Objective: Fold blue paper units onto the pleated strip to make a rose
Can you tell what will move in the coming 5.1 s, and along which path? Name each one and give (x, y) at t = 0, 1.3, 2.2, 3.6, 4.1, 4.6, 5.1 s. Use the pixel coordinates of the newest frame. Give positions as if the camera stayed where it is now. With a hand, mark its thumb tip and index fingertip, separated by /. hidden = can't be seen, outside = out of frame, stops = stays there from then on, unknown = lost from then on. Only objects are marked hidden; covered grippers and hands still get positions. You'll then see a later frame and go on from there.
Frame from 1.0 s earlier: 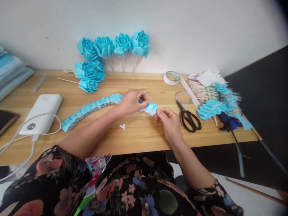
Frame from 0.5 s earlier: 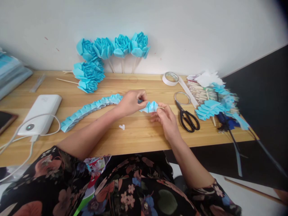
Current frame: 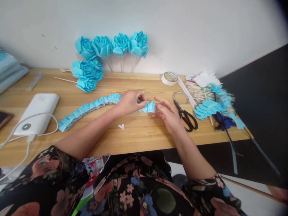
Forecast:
left hand: (144, 102)/(143, 103) (144, 101)/(142, 103) (146, 99)/(145, 101) (142, 113)/(144, 114) (142, 111)/(142, 114) (141, 112)/(142, 115) (144, 110)/(145, 113)
right hand: (156, 105)/(154, 99) (149, 108)/(149, 101) (148, 106)/(145, 95) (158, 105)/(150, 106) (158, 105)/(150, 106) (158, 105)/(151, 106) (164, 99)/(155, 96)

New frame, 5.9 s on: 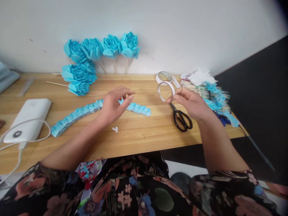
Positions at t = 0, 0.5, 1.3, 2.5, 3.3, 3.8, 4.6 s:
thin white tape roll: (166, 92) (147, 103) (143, 104) (138, 100) (140, 90) (142, 88) (134, 85)
left hand: (133, 97)/(134, 97) (136, 104)/(140, 108) (136, 106)/(137, 113) (131, 103)/(134, 105) (130, 95)/(128, 93) (129, 94)/(129, 98) (124, 86)/(122, 92)
right hand: (172, 97)/(171, 99) (155, 91)/(152, 97) (147, 100)/(144, 104) (143, 103)/(139, 101) (142, 98)/(139, 98) (142, 95)/(138, 97) (169, 100)/(167, 91)

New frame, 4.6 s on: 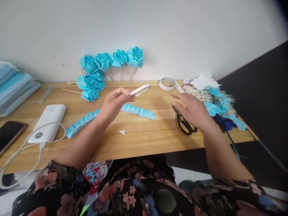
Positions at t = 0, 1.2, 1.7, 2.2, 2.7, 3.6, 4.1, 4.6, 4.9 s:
thin white tape roll: (140, 91) (141, 92) (144, 93) (148, 95) (149, 94) (147, 90) (147, 93) stops
black scissors: (182, 119) (167, 119) (153, 113) (149, 108) (148, 109) (152, 111) (159, 112) (170, 103) (159, 101)
left hand: (132, 92)/(130, 97) (129, 88)/(131, 95) (136, 96)/(135, 100) (139, 99)/(137, 104) (140, 100)/(137, 106) (140, 102)/(137, 107) (139, 103)/(136, 107) (140, 106)/(138, 109) (143, 110)/(144, 114)
right hand: (172, 104)/(170, 96) (168, 129)/(158, 115) (154, 116)/(142, 118) (147, 111)/(138, 114) (145, 111)/(137, 114) (154, 117)/(137, 116) (159, 116)/(145, 118) (154, 111)/(155, 101) (148, 106)/(153, 95)

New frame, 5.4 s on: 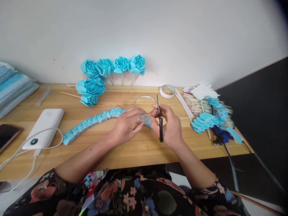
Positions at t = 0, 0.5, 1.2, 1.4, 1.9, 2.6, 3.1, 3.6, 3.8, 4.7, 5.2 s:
thin white tape roll: (146, 105) (145, 105) (146, 105) (149, 107) (149, 109) (172, 99) (179, 111) stops
black scissors: (160, 119) (168, 117) (163, 130) (162, 128) (160, 127) (192, 143) (185, 135) (183, 129) (178, 131) stops
small white tape piece: hidden hidden hidden hidden hidden hidden (176, 106) (156, 105) (151, 107) hidden hidden
small white tape piece: hidden hidden hidden hidden hidden (187, 125) (179, 119) (161, 119) (155, 125) (163, 121) hidden
left hand: (143, 121)/(144, 124) (142, 119)/(143, 121) (142, 116)/(140, 119) (143, 119)/(140, 122) (144, 121)/(143, 124) (165, 111)/(166, 115) (175, 107)/(172, 109) (162, 120)/(154, 108) (155, 124)/(150, 109) (144, 139)/(151, 132) (147, 139)/(153, 137)
right hand: (152, 117)/(153, 107) (156, 118)/(157, 106) (165, 132)/(149, 133) (163, 129)/(148, 132) (162, 123)/(148, 131) (218, 163)/(172, 140) (181, 136)/(174, 129) (175, 128)/(173, 125) (182, 133)/(179, 123) (167, 119)/(165, 121) (156, 121)/(157, 125)

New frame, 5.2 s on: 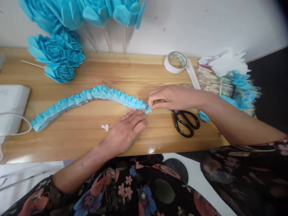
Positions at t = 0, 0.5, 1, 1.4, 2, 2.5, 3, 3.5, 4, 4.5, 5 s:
small white tape piece: hidden hidden hidden hidden hidden (144, 116) (163, 104) (151, 108) (148, 110) stops
left hand: (139, 127)/(147, 125) (140, 127)/(147, 124) (140, 127)/(147, 124) (141, 128)/(147, 125) (140, 127)/(145, 123) (137, 124)/(143, 119) (135, 118)/(145, 109) (142, 117)/(144, 113) (142, 117)/(143, 114) (142, 115)/(146, 112) (143, 114)/(145, 113)
right hand: (152, 106)/(153, 110) (145, 106)/(151, 111) (143, 104)/(148, 110) (142, 100)/(138, 100) (152, 108)/(145, 110) (148, 116)/(148, 119) (164, 107)/(164, 110) (153, 107)/(156, 111) (151, 107)/(155, 112) (152, 107)/(153, 111) (162, 107)/(154, 104)

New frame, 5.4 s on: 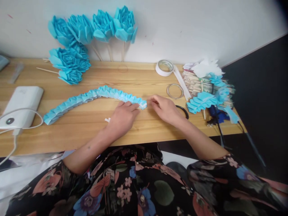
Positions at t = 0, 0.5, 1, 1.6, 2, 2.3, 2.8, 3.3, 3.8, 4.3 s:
small white tape piece: (144, 106) (144, 106) (144, 106) (141, 99) (138, 97) (144, 93) (140, 97) (137, 101) (138, 104) (137, 101)
left hand: (137, 113)/(138, 113) (133, 116)/(139, 115) (132, 115)/(137, 113) (137, 99)/(135, 102) (133, 97)/(132, 99) (120, 86)/(123, 89) (137, 99)/(136, 105) (135, 98)/(132, 101) (136, 101)/(131, 105) (133, 98)/(129, 102)
right hand: (153, 103)/(146, 101) (145, 101)/(145, 104) (143, 100)/(144, 103) (141, 89)/(140, 89) (136, 95)/(136, 85) (141, 92)/(140, 83) (139, 95)/(138, 87) (136, 97)/(133, 88) (138, 93)/(135, 85) (139, 92)/(136, 85)

